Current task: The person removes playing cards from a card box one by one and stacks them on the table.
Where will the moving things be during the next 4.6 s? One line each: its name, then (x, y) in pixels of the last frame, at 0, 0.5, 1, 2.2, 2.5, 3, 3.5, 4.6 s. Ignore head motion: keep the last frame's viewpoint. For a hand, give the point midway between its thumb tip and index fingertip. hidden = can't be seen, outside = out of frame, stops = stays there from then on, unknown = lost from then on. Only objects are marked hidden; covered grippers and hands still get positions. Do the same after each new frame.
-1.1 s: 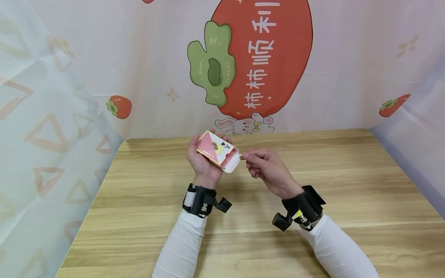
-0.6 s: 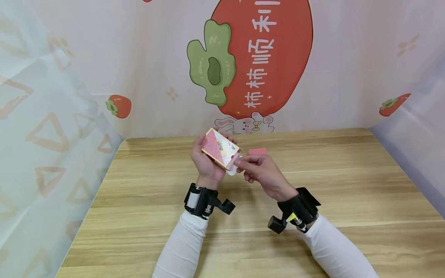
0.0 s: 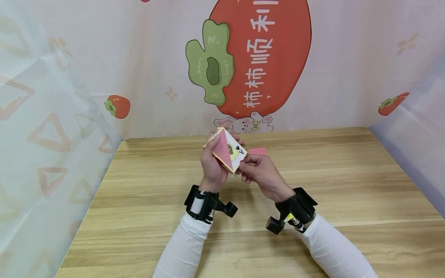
playing card box: (227, 151) (226, 149) (216, 147) (207, 147) stops
red-backed playing card: hidden hidden (236, 162) (262, 139) (263, 139) (268, 137) (270, 136) (261, 153)
left hand: (220, 132) (218, 130) (204, 130) (195, 136) stops
right hand: (234, 165) (233, 163) (233, 166) (259, 147) (258, 145) (261, 141) (265, 135) (260, 155)

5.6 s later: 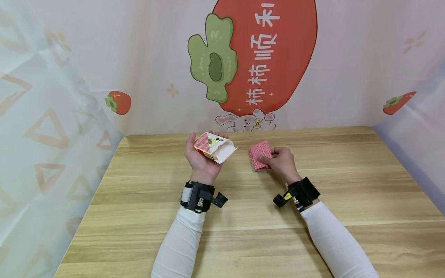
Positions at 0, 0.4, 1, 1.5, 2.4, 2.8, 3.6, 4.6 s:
playing card box: (213, 146) (213, 146) (214, 146) (214, 146) (213, 147) (213, 147) (220, 143) (222, 153)
left hand: (199, 132) (200, 132) (200, 132) (200, 132) (201, 132) (201, 134) (207, 138) (205, 147)
right hand: (259, 158) (260, 160) (262, 159) (264, 158) (264, 158) (263, 158) (269, 151) (268, 152)

